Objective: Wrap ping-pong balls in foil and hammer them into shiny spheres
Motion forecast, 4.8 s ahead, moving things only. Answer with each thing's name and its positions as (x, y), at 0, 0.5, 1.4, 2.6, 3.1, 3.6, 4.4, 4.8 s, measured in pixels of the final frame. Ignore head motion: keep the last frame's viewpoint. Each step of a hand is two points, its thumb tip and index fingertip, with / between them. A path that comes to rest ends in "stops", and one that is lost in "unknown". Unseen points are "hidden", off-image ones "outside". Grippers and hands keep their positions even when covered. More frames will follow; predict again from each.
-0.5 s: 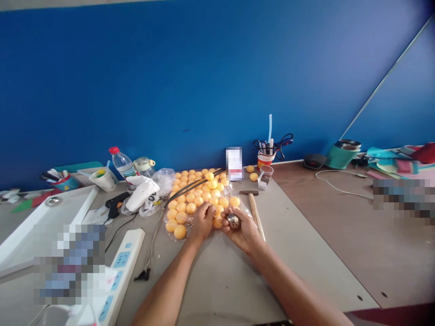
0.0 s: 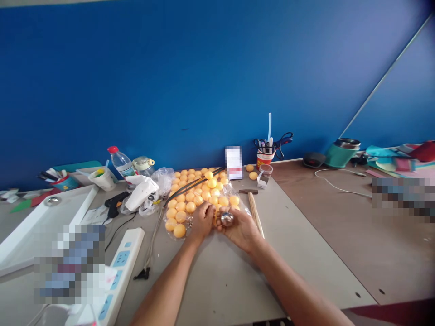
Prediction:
shiny foil-wrapped ball: (226, 219) (229, 215) (229, 218) (225, 207) (204, 197) (213, 200) (235, 204) (236, 203)
left hand: (213, 206)/(214, 213) (213, 205)/(213, 214) (213, 206)/(214, 214) (227, 217)/(225, 200) (195, 195)/(208, 201) (213, 203)/(212, 198) stops
right hand: (228, 211)/(226, 211) (224, 220)/(226, 212) (221, 226)/(224, 215) (248, 195)/(229, 198) (244, 198)/(226, 199) (242, 200)/(225, 199) (250, 195)/(236, 194) (248, 196)/(236, 195)

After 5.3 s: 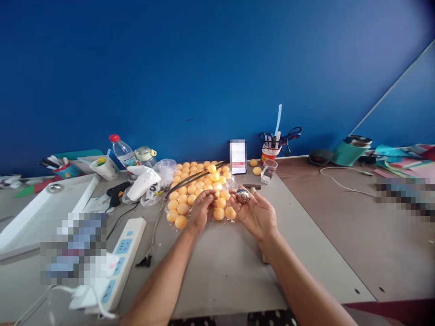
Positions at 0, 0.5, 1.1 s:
shiny foil-wrapped ball: (243, 196) (224, 201) (224, 202)
left hand: (213, 196)/(215, 194) (227, 209)/(227, 194) (227, 210)/(227, 195)
right hand: (250, 192)/(242, 186) (227, 207)/(227, 195) (228, 204)/(229, 196)

